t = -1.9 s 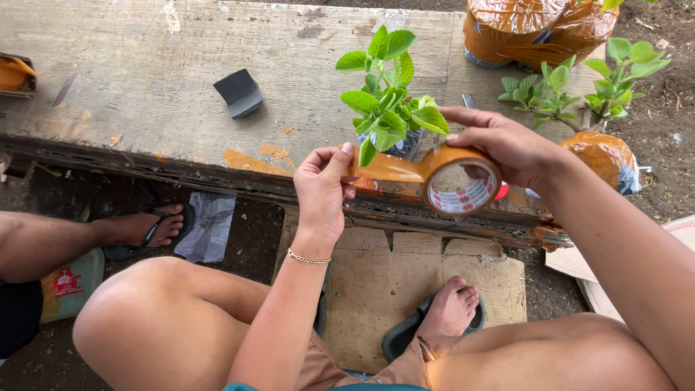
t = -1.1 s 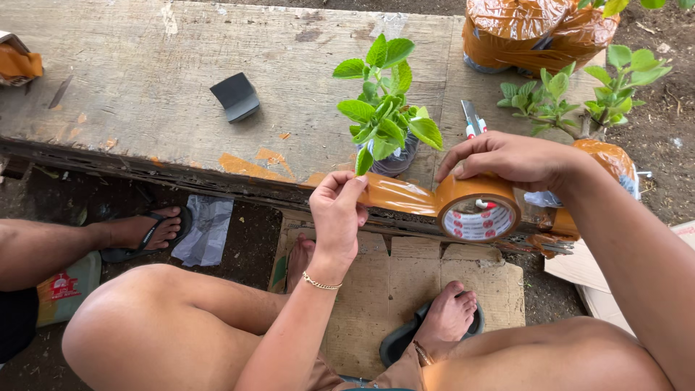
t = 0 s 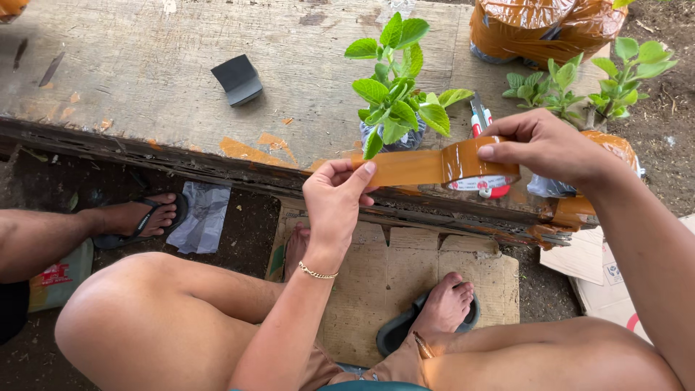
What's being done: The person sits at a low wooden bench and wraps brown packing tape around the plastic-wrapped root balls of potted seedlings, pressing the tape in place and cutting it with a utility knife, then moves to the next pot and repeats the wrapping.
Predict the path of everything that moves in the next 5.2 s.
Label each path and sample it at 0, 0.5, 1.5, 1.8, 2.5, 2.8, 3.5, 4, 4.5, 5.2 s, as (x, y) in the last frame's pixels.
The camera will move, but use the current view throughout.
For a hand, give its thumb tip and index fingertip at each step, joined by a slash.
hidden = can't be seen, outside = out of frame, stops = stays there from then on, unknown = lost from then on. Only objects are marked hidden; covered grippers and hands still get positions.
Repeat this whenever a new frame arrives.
roll of brown packing tape: (479, 163) (482, 135) (473, 115) (469, 125) (463, 128) (468, 127) (466, 132) (461, 129) (440, 146) (388, 185)
leafy seedling with plastic-wrapped root ball: (395, 102) (395, 102) (395, 102) (395, 102) (395, 102) (395, 102) (395, 102) (397, 92) (385, 76) (410, 92)
left hand: (368, 165)/(363, 164) (378, 151)/(375, 148) (375, 154)/(371, 152) (366, 131)/(355, 132) (365, 118)/(353, 117) (380, 149)/(365, 153) (369, 120)/(358, 124) (359, 101)/(358, 98) (378, 128)/(364, 88) (411, 118)/(417, 102)
right hand: (483, 152)/(473, 154) (478, 117)/(468, 120) (471, 96)/(462, 98) (465, 110)/(459, 115) (460, 118)/(460, 123) (465, 119)/(461, 122) (464, 119)/(462, 123) (447, 125)/(461, 133) (436, 137)/(439, 144) (383, 173)/(376, 175)

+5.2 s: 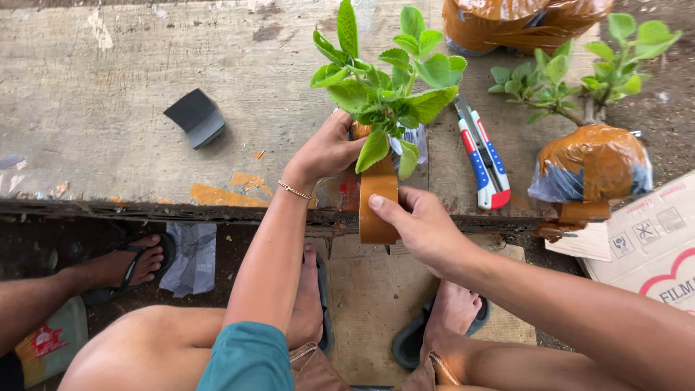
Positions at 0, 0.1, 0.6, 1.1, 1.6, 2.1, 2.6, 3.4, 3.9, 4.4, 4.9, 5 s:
roll of brown packing tape: (379, 210) (380, 209) (382, 207) (388, 209) (392, 206) (390, 206) (385, 209) (387, 207) (378, 211) (362, 253) (237, 330) (210, 372)
red, white and blue utility knife: (481, 155) (481, 155) (481, 155) (501, 144) (412, 186) (437, 210) (449, 202) (466, 129) stops
loose green leaf: (434, 106) (434, 106) (434, 106) (434, 106) (434, 106) (434, 106) (434, 106) (459, 207) (363, 250) stops
left hand: (392, 135)/(397, 115) (395, 131)/(397, 108) (380, 178)/(352, 159) (395, 198)/(353, 153) (396, 198)/(343, 160) (397, 195)/(355, 158) (396, 185)/(382, 152) (396, 185)/(383, 154) (396, 181)/(386, 150) (390, 225)/(400, 219) (242, 292)/(266, 246) (201, 333)/(235, 265)
right hand: (372, 200)/(364, 198) (375, 198)/(367, 202) (441, 178)/(448, 171) (502, 162)/(511, 132) (472, 191)/(429, 163) (474, 210)/(468, 201) (469, 191)/(448, 189) (456, 184)/(451, 194) (348, 167)/(357, 112) (347, 160)/(358, 103) (359, 165)/(381, 87) (355, 160)/(391, 102)

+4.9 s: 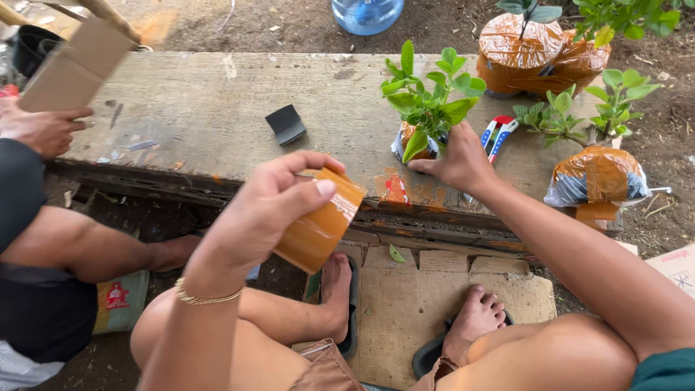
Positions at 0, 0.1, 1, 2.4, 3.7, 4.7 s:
roll of brown packing tape: (317, 220) (306, 223) (400, 199) (439, 182) (428, 187) (439, 193)
left hand: (330, 186)/(342, 174) (314, 183)/(331, 165) (398, 179)/(390, 169) (443, 211)/(419, 162) (406, 183)/(397, 174) (414, 195)/(412, 160)
right hand: (404, 160)/(427, 105) (401, 157)/(433, 119) (425, 166)/(446, 133) (457, 225)/(445, 204) (448, 231)/(444, 210) (456, 239)/(450, 218)

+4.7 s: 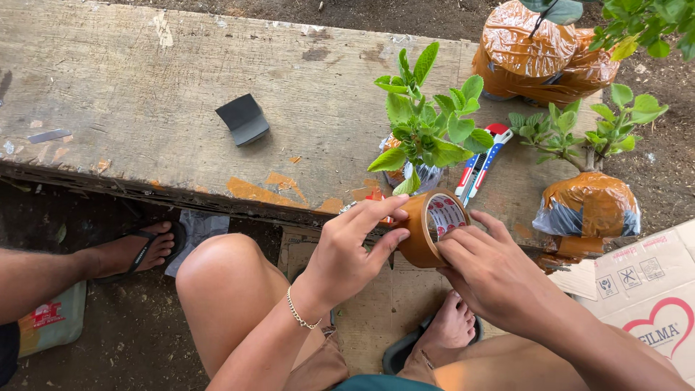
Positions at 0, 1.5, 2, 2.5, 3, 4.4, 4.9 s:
roll of brown packing tape: (432, 229) (448, 289) (489, 267) (482, 248) (482, 256) (451, 225) (460, 217)
left hand: (405, 235)/(405, 197) (431, 268)/(446, 258) (389, 229)/(395, 197) (383, 219)/(387, 209) (373, 214)/(379, 221) (382, 189)/(355, 186) (382, 185)/(351, 186)
right hand: (446, 275)/(441, 254) (478, 309)/(477, 305) (492, 269)/(505, 267) (476, 267)/(488, 246) (476, 278)/(490, 254) (436, 200)/(459, 216) (448, 195)/(466, 206)

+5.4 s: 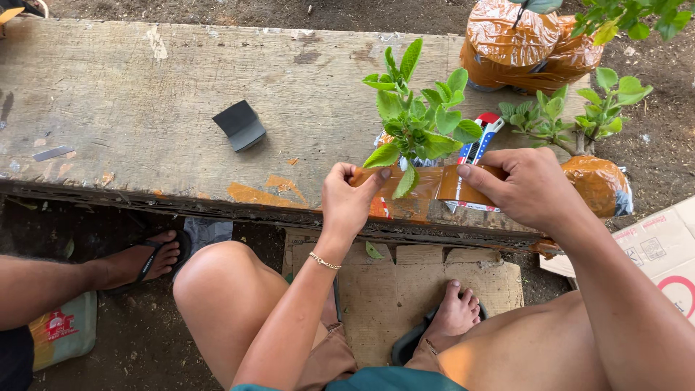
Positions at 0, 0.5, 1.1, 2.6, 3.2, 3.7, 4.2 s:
roll of brown packing tape: (472, 187) (478, 199) (488, 189) (480, 195) (473, 195) (470, 190) (472, 188)
left hand: (388, 170)/(364, 179) (390, 185)/(371, 192) (405, 181)/(374, 185) (414, 174)/(371, 172) (414, 167)/(377, 157) (408, 162)/(376, 154) (400, 165)/(365, 164)
right hand: (464, 171)/(471, 171) (468, 182)/(480, 182) (483, 173)/(503, 185) (468, 167)/(482, 179) (463, 168)/(468, 172) (459, 161)/(469, 171) (460, 159)/(474, 174)

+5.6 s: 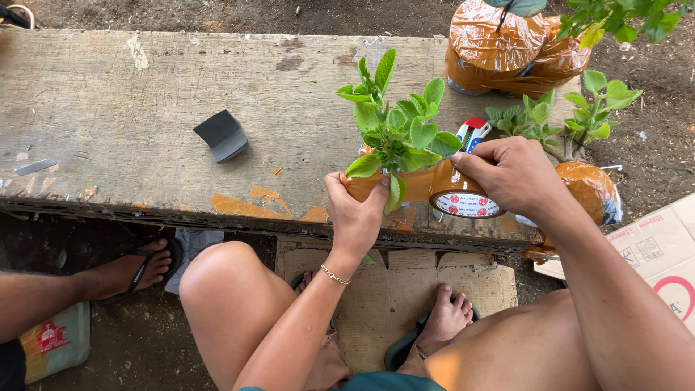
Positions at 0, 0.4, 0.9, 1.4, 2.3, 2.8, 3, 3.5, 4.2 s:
roll of brown packing tape: (466, 190) (461, 187) (458, 169) (445, 161) (442, 169) (423, 185) (394, 212) (390, 232) (386, 228)
leafy seedling with plastic-wrapped root ball: (394, 142) (394, 142) (394, 142) (400, 133) (394, 128) (392, 129) (394, 143) (395, 149) (392, 144)
red, white and blue utility knife: (466, 147) (466, 147) (466, 147) (466, 147) (466, 147) (466, 147) (466, 147) (466, 147) (460, 159)
left hand: (383, 179)/(357, 177) (381, 170)/(351, 175) (384, 166)/(353, 172) (382, 149)/(365, 152) (361, 173)/(358, 135) (372, 176)/(368, 126) (378, 173)/(381, 144) (383, 179)/(384, 140) (393, 215)/(363, 195)
right hand: (457, 159)/(470, 173) (459, 156)/(465, 168) (453, 158)/(463, 157) (439, 149)/(452, 153) (433, 147)/(440, 148) (415, 168)/(419, 175) (386, 214)/(388, 198) (388, 211)/(382, 211) (438, 167)/(469, 147)

